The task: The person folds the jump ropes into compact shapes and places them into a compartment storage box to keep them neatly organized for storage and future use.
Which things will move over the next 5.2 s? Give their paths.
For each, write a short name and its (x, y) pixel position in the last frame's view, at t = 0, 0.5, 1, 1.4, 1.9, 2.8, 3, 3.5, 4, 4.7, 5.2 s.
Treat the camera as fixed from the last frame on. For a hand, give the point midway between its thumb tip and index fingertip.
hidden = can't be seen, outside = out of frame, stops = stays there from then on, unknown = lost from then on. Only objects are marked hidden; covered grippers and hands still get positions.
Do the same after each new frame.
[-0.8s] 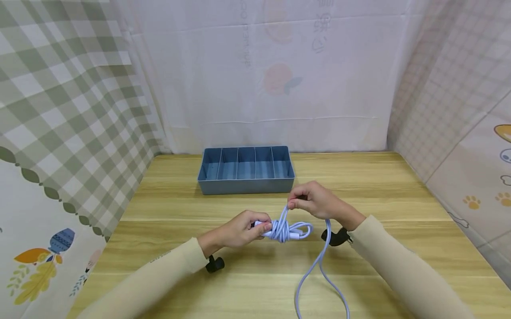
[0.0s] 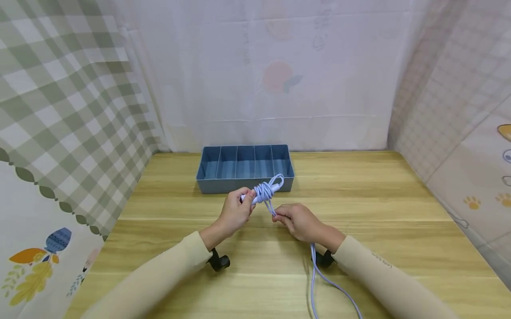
light purple jump rope: (263, 192) (259, 195) (272, 221) (280, 237) (284, 234) (254, 194) (255, 198) (275, 231) (275, 227) (267, 201) (263, 202)
left hand: (260, 197) (256, 200) (269, 222) (275, 239) (278, 236) (253, 199) (252, 202) (270, 232) (269, 229) (263, 205) (259, 207)
right hand: (280, 222) (279, 234) (290, 219) (291, 217) (287, 213) (278, 238) (284, 225) (292, 212) (285, 215) (282, 221) (279, 228)

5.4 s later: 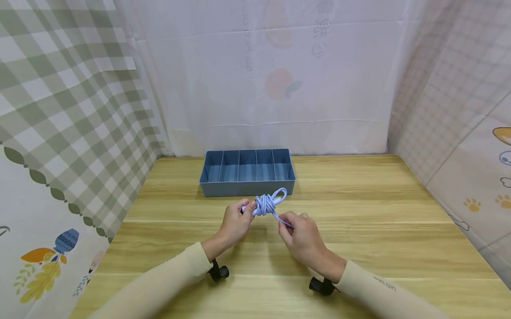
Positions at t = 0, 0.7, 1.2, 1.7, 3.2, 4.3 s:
right hand: (283, 225) (284, 222) (278, 218) (280, 211) (287, 208) (292, 202)

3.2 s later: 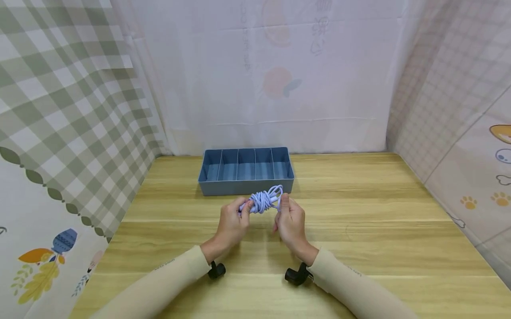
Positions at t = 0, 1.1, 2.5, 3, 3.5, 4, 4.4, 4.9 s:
light purple jump rope: (262, 201) (267, 208) (265, 208) (269, 215) (263, 201) (261, 197) stops
left hand: (257, 206) (262, 215) (260, 217) (264, 220) (262, 209) (258, 203) (258, 203) (255, 201)
right hand: (286, 206) (291, 201) (284, 196) (277, 201) (267, 212) (260, 220) (262, 215) (262, 220)

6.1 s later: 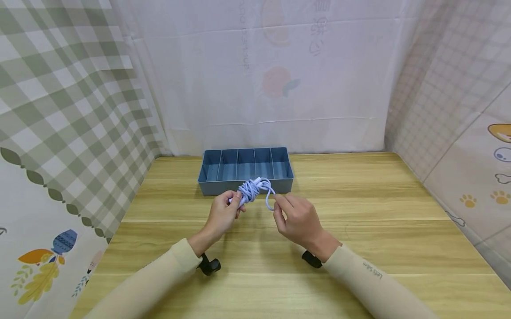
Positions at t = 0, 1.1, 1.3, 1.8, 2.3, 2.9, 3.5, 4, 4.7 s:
light purple jump rope: (249, 191) (240, 172) (237, 170) (231, 165) (230, 164) (227, 159) (218, 156) (217, 154) (226, 162)
left hand: (247, 198) (240, 184) (239, 182) (232, 176) (232, 174) (230, 168) (221, 163) (219, 162) (227, 167)
right hand: (281, 201) (297, 180) (296, 176) (294, 174) (293, 178) stops

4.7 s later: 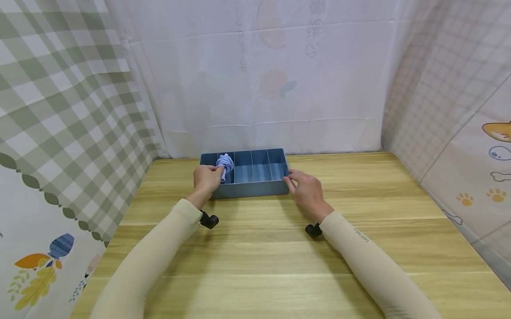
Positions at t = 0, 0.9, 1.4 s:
light purple jump rope: (224, 164) (226, 170) (228, 175)

